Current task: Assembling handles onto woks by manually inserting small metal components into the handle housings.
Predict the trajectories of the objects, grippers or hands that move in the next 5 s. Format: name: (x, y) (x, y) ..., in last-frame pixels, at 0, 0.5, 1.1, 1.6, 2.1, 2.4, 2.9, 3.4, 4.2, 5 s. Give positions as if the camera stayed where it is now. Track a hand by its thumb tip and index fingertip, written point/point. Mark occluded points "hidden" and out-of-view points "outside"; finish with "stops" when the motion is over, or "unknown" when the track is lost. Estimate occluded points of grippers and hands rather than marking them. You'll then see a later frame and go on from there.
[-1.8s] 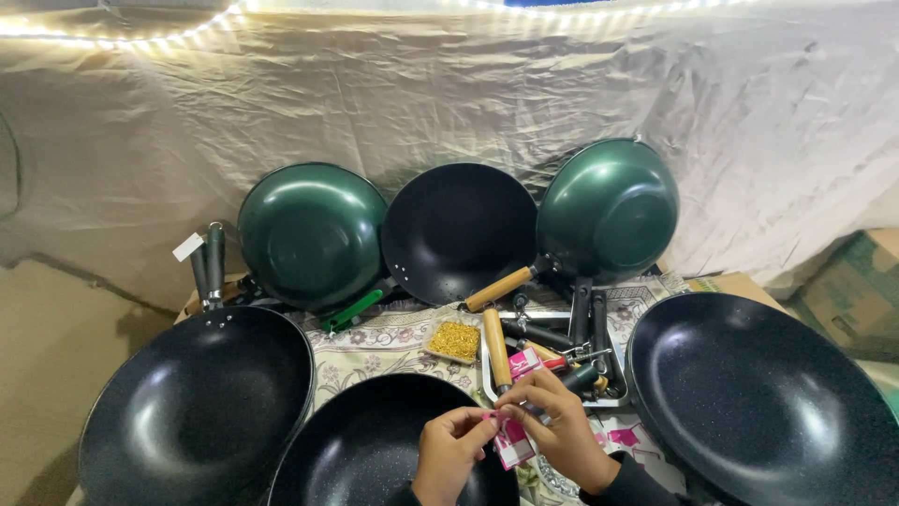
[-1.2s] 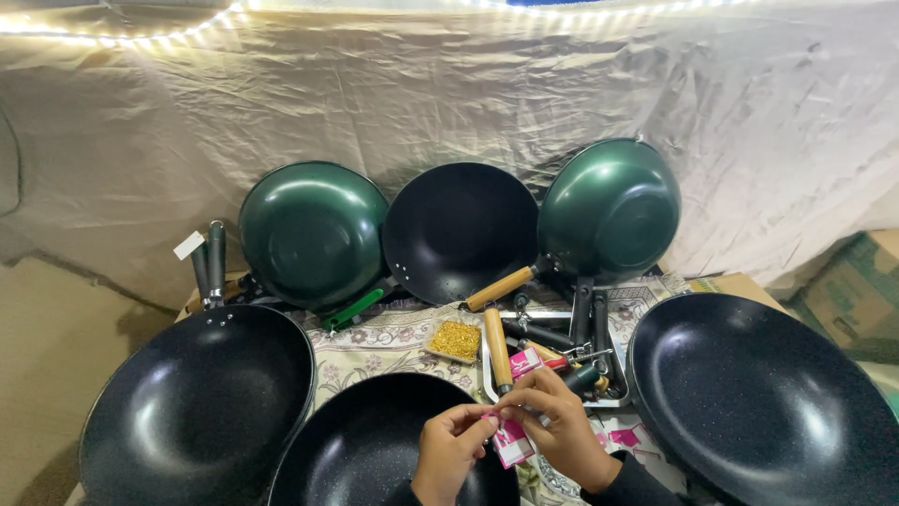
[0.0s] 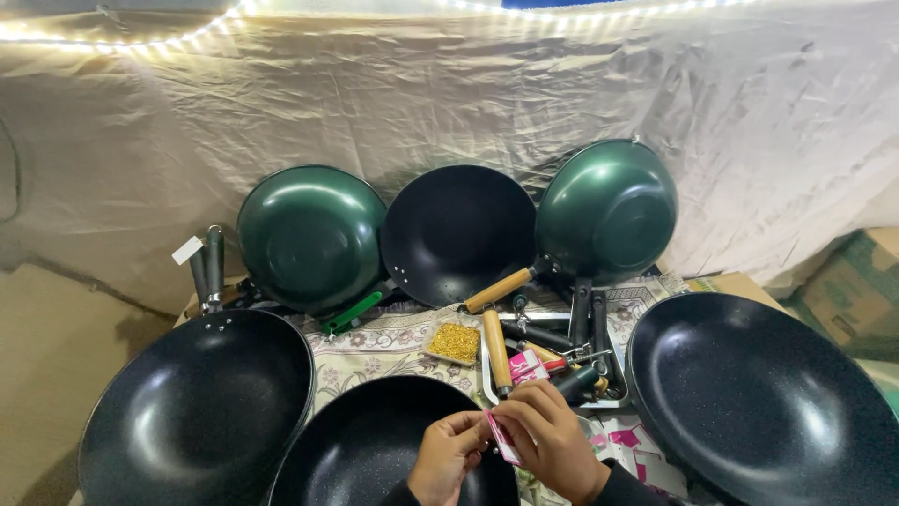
pink and white tag with string: (503, 439) (497, 433) (475, 413) (465, 411) (471, 416) (470, 422) (478, 426) (472, 395) (472, 418) (478, 434)
left hand: (493, 417)/(496, 420) (486, 418)/(487, 421) (462, 407)/(460, 414) (454, 401)/(447, 411) (449, 405)/(441, 414) (459, 405)/(453, 414) (451, 385)/(446, 395) (437, 378)/(441, 386) (451, 385)/(456, 395) (458, 392)/(462, 399)

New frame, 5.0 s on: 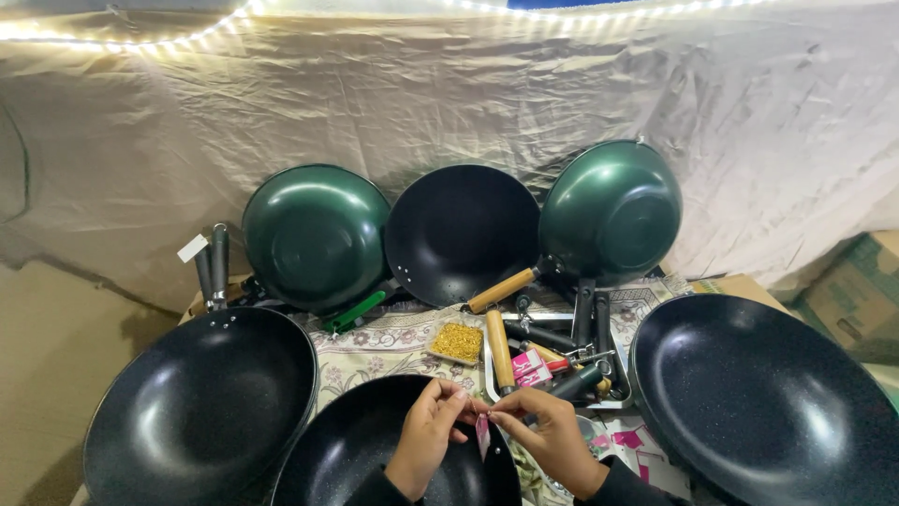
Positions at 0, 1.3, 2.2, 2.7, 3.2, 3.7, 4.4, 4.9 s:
pink and white tag with string: (483, 434) (494, 428) (553, 383) (580, 363) hidden hidden hidden hidden
dark green handle with metal ring: (579, 382) (579, 382) (579, 382) (598, 374) (594, 369) (579, 349) (580, 340) (582, 340)
left hand: (464, 392)/(467, 399) (457, 398)/(459, 406) (504, 402)/(503, 408) (574, 369)/(574, 360) (600, 381)/(597, 359) (591, 362)/(583, 339) (591, 351)/(594, 333) (599, 336)/(598, 332)
right hand: (491, 416)/(493, 415) (500, 409)/(504, 411) (505, 410)/(503, 412) (599, 337)/(597, 336) (621, 332)/(620, 329) (607, 347)/(606, 345) (599, 340)/(589, 337) (601, 340)/(590, 335)

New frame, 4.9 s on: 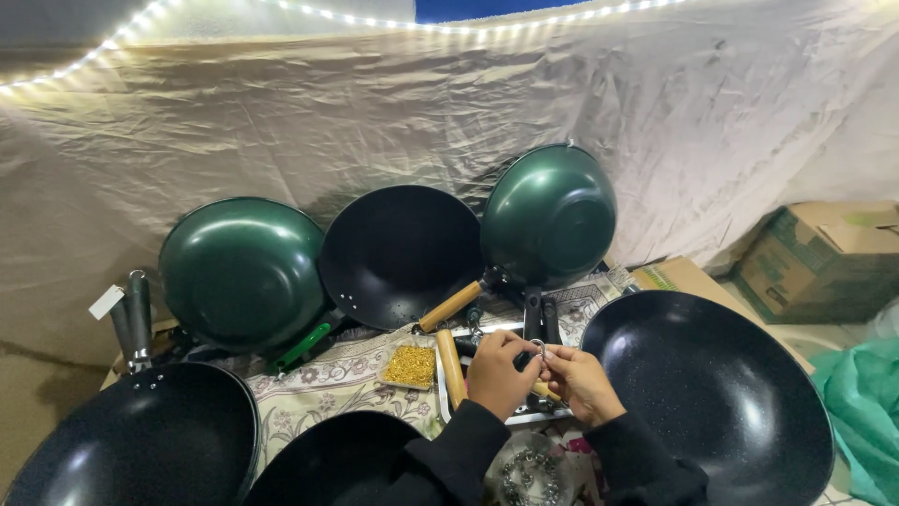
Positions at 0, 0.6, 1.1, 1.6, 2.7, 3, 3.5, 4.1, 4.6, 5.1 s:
right hand: (542, 354)/(531, 350) (543, 355)/(533, 354) (542, 355)/(533, 355) (545, 357)/(533, 355) (547, 366)/(536, 358) (547, 363)/(544, 343) (547, 363)/(541, 334) stops

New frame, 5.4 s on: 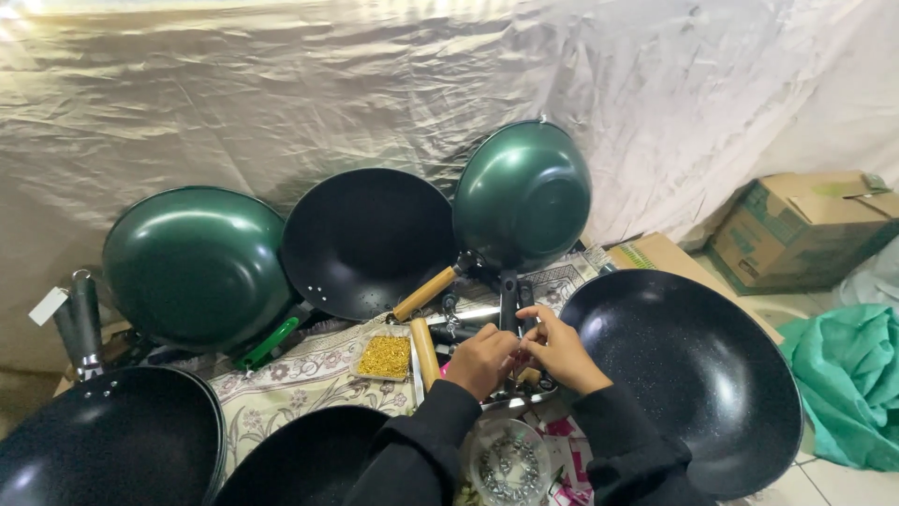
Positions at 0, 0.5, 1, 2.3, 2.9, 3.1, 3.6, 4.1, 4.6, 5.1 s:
left hand: (520, 354)/(514, 354) (521, 352)/(516, 352) (516, 349)/(509, 350) (514, 356)/(506, 356) (512, 346)/(504, 341) (511, 350)/(502, 335) (516, 354)/(500, 340) (515, 355)/(503, 344) (513, 347)/(495, 334) (514, 349)/(498, 334)
right hand: (524, 347)/(514, 319) (523, 346)/(511, 320) (521, 345)/(511, 320) (517, 341)/(519, 349) stops

